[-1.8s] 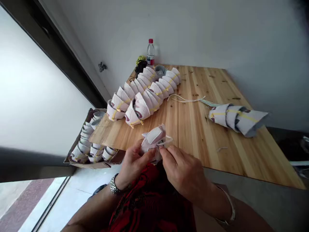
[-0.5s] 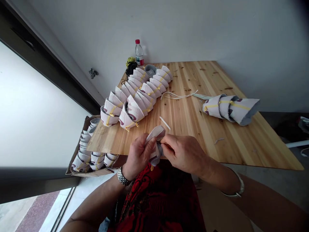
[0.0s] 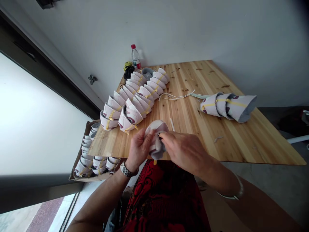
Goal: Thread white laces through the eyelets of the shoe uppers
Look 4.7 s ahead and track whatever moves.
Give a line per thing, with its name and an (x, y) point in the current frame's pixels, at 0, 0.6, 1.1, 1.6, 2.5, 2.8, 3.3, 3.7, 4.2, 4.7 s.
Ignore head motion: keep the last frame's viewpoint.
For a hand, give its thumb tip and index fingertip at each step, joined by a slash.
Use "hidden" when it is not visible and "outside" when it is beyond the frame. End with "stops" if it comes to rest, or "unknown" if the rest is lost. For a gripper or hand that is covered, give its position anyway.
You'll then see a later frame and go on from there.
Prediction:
pink and white shoe upper: (156, 138) (161, 144) (164, 150) (161, 151) (163, 153) (160, 149) (163, 147) (160, 144) (164, 158) (171, 154)
white shoelace: (171, 126) (165, 132) (168, 141) (168, 143) (173, 157) (175, 149) (163, 149) (165, 167) (172, 158) (184, 165)
wooden-handled lacing hook: (161, 136) (161, 142) (168, 146) (187, 137) (178, 153) (178, 161) (172, 163) (179, 154) (183, 162) (187, 155)
left hand: (154, 129)/(152, 136) (154, 137)/(160, 138) (158, 142)/(160, 143) (152, 150)/(155, 146) (158, 167)/(157, 159) (165, 166)/(163, 157) (167, 164)/(168, 155) (164, 161)/(162, 152) (146, 145)/(167, 147) (167, 161)/(170, 153)
right hand: (167, 140)/(163, 141) (163, 140)/(162, 143) (173, 145)/(170, 149) (183, 135)/(183, 138) (169, 160)/(175, 168) (169, 159)/(171, 163) (173, 158)/(171, 157) (171, 153)/(169, 147) (178, 160)/(172, 154) (180, 159)/(178, 157)

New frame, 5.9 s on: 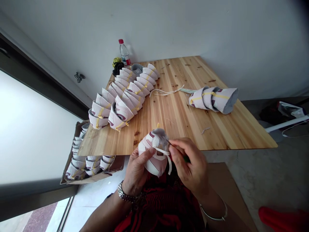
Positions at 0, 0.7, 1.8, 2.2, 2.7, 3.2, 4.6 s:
pink and white shoe upper: (154, 151) (147, 147) (146, 138) (137, 136) (152, 155) (152, 151) (152, 148)
white shoelace: (165, 154) (155, 150) (156, 159) (148, 142) (163, 167) (167, 167) (149, 160)
wooden-handled lacing hook: (174, 146) (159, 150) (155, 143) (182, 137) (168, 142) (178, 144) (164, 161)
left hand: (154, 148)/(154, 144) (149, 148)/(147, 144) (153, 146)/(155, 132) (137, 133)/(139, 130) (157, 146)/(157, 141) (150, 144)/(155, 137) (154, 156)/(152, 145)
right hand: (172, 150)/(168, 145) (161, 158)/(156, 153) (159, 147)/(155, 152) (171, 139)/(168, 135) (159, 148)/(156, 149) (168, 147)/(164, 140) (164, 165)/(163, 164)

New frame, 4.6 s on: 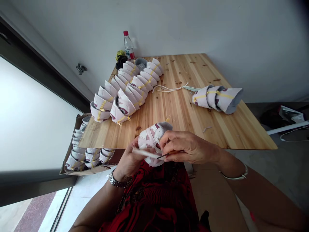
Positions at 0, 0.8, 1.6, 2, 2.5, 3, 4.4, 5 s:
pink and white shoe upper: (154, 143) (150, 136) (148, 136) (147, 136) (148, 136) (148, 132) (146, 125) (148, 140)
white shoelace: (151, 154) (155, 142) (153, 143) (157, 145) (154, 146) (155, 137) hidden (149, 136)
wooden-handled lacing hook: (165, 155) (166, 144) (163, 143) (159, 140) (155, 146) (155, 143) hidden (163, 130)
left hand: (155, 150)/(154, 140) (151, 143)/(148, 134) (150, 141)/(147, 136) (148, 141)/(147, 136) (150, 143)/(149, 139) (152, 144)/(150, 145) (145, 130)/(143, 139) (145, 129)/(147, 127)
right hand: (165, 160)/(165, 159) (162, 145)/(165, 154) (157, 143)/(160, 153) (165, 145)/(157, 138) (160, 149)/(153, 144) (160, 145)/(156, 145) (151, 133)/(150, 137) (156, 131)/(156, 133)

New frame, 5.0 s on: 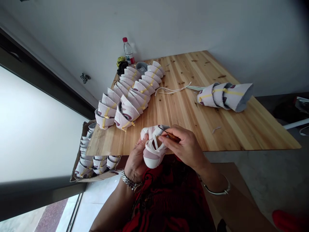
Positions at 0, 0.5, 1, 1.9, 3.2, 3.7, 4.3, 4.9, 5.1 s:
pink and white shoe upper: (154, 146) (160, 150) (160, 150) (155, 146) (156, 148) (152, 143) (152, 138) (153, 139) (154, 140)
white shoelace: (155, 142) (165, 153) (164, 151) (158, 147) (161, 154) (157, 141) (165, 132) (157, 139) (152, 142)
wooden-handled lacing hook: (170, 135) (172, 140) (171, 140) (170, 146) (172, 151) (169, 140) (188, 125) (168, 147) (162, 148)
left hand: (150, 134)/(152, 132) (160, 139)/(159, 132) (160, 140)/(159, 135) (152, 141)/(152, 135) (152, 152)/(153, 146) (145, 138)/(147, 131) (146, 141)/(144, 136) (149, 145)/(146, 139) (151, 145)/(150, 142)
right hand: (162, 136)/(163, 137) (167, 143)/(160, 144) (166, 145)/(169, 151) (163, 147)/(161, 147) (167, 159)/(170, 162) (161, 144)/(160, 138) (177, 127)/(177, 129) (161, 148)/(158, 145) (159, 148)/(160, 150)

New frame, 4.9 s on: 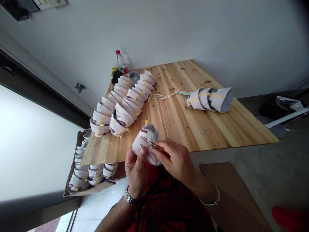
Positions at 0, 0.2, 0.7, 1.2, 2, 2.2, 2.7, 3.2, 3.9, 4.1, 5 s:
pink and white shoe upper: (147, 143) (148, 144) (153, 154) (146, 149) (164, 149) (166, 157) (165, 153) (162, 150) (160, 149) (159, 149) (155, 149)
white shoelace: (151, 143) (146, 146) (155, 151) (158, 149) (167, 145) (165, 151) (167, 148) (165, 147) (165, 148) (166, 150) (166, 154)
wooden-handled lacing hook: (161, 150) (156, 152) (162, 148) (168, 147) (177, 145) (172, 154) (174, 152) (171, 151) (166, 148) (171, 157) (164, 161)
left hand: (143, 149)/(140, 144) (145, 149)/(145, 146) (148, 146)/(150, 140) (140, 157)/(134, 147) (158, 162)/(163, 152) (163, 162)/(169, 157) (166, 163)/(169, 155) (163, 156)/(165, 152) (162, 153)/(162, 147) (162, 155)/(162, 147) (160, 161)/(159, 152)
right hand: (155, 151)/(152, 148) (152, 151)/(154, 153) (155, 156)/(163, 158) (163, 147)/(168, 157) (173, 149)/(167, 143) (171, 153)/(166, 153) (177, 157)/(169, 155) (175, 157)/(168, 155) (171, 158)/(168, 146) (180, 166)/(170, 157) (173, 173)/(164, 164)

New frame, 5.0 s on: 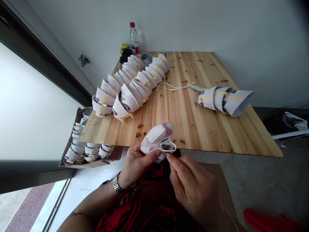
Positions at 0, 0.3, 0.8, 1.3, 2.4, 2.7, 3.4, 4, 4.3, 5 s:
pink and white shoe upper: (157, 140) (158, 140) (163, 137) (159, 133) (158, 138) (155, 141) (163, 128) (161, 129) (160, 130) (160, 132)
white shoelace: (168, 146) (170, 147) (171, 143) (164, 133) (163, 130) (161, 136) (169, 136) hidden hidden hidden
wooden-handled lacing hook: (165, 153) (164, 153) (165, 146) hidden (167, 139) (157, 148) (211, 121) hidden hidden hidden
left hand: (162, 152)/(161, 144) (162, 153)/(162, 145) (161, 149)/(165, 148) (155, 141)/(158, 143) (152, 132)/(153, 130) (151, 134)/(152, 132) (158, 142)/(163, 139) (147, 133)/(158, 133) (152, 129)/(155, 124) (155, 125)/(154, 126)
right hand: (173, 167)/(166, 156) (172, 165)/(165, 154) (173, 155)/(164, 149) (164, 144)/(158, 148) (160, 138)/(160, 138) (162, 146)/(161, 151) (205, 118)/(196, 111) (170, 146)/(164, 144) (162, 134)/(160, 133) (158, 127)/(158, 127)

